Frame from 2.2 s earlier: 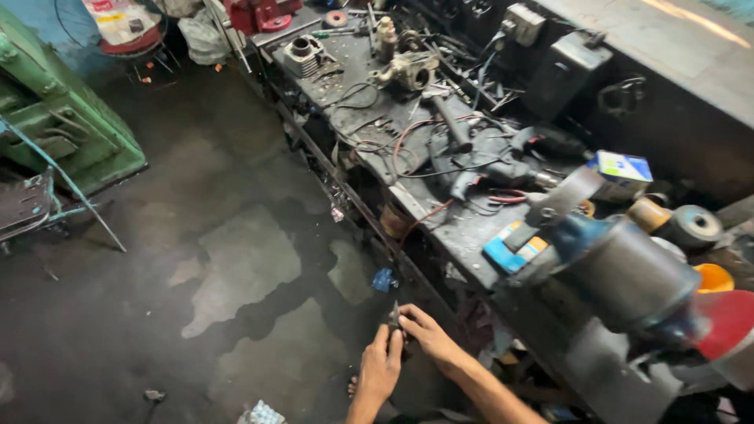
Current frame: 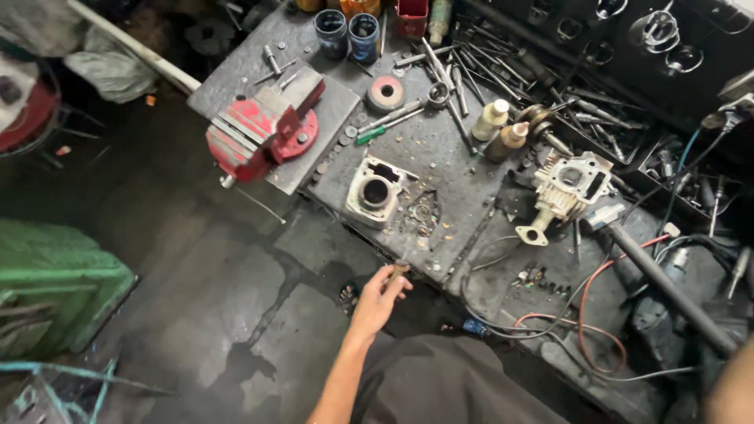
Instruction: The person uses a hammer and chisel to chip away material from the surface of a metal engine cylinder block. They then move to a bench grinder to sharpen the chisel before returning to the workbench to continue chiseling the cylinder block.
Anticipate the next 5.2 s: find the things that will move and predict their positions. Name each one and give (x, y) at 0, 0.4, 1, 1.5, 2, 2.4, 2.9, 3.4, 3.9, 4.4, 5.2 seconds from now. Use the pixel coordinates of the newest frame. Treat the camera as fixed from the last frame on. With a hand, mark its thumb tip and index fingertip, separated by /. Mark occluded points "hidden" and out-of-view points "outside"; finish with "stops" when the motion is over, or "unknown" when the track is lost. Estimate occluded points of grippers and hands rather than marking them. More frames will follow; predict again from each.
small chisel with a brown handle: (398, 271) (352, 228) (445, 195) (474, 163) (453, 182) (427, 200) (436, 205) (437, 207) (440, 235) (428, 235) (440, 224)
left hand: (403, 282)/(408, 272) (354, 240)/(358, 239) (413, 201)/(418, 192) (405, 154)/(410, 146) (405, 150)/(405, 138) (401, 156)/(401, 144) (338, 225)/(335, 214) (320, 259)/(320, 248) (336, 252)/(337, 243) (400, 202)/(403, 190) (403, 203)/(406, 185)
right hand: (698, 217)/(716, 207) (410, 241)/(411, 226) (461, 186)/(447, 185) (483, 162)/(465, 160) (459, 167)/(443, 174) (423, 202)/(427, 199) (428, 208)/(431, 204) (429, 203)/(433, 200) (433, 235)/(432, 229) (419, 227)/(423, 231) (432, 220)/(434, 221)

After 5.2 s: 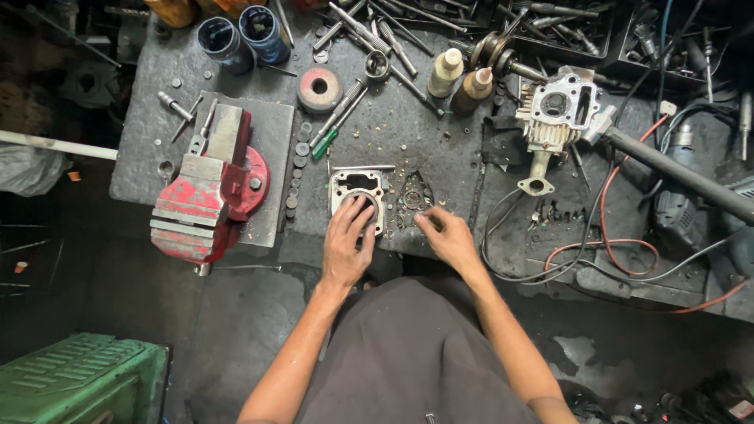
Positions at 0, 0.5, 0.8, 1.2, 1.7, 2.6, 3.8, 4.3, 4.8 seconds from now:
small chisel with a brown handle: (429, 220) (402, 238) (398, 237) (396, 234) (399, 232) (397, 234) (402, 223) stops
left hand: (374, 228)/(369, 207) (398, 232)/(363, 184) (391, 231)/(367, 182) (387, 227)/(364, 182) (390, 227)/(368, 181) (385, 224)/(365, 186) stops
right hand: (418, 221)/(422, 218) (397, 242)/(401, 231) (393, 240)/(400, 231) (392, 234)/(399, 227) (392, 235)/(400, 227) stops

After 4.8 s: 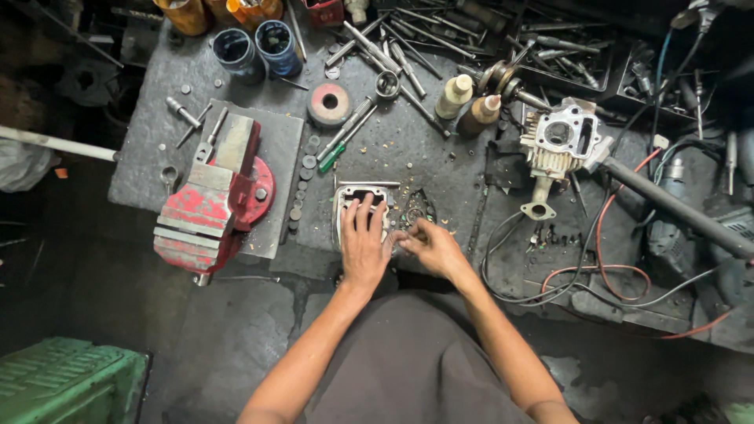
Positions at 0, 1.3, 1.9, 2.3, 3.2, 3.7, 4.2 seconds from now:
left hand: (398, 236)/(381, 201) (405, 239)/(383, 204) (403, 233)/(389, 209) (402, 234)/(390, 214) (402, 234)/(389, 208) stops

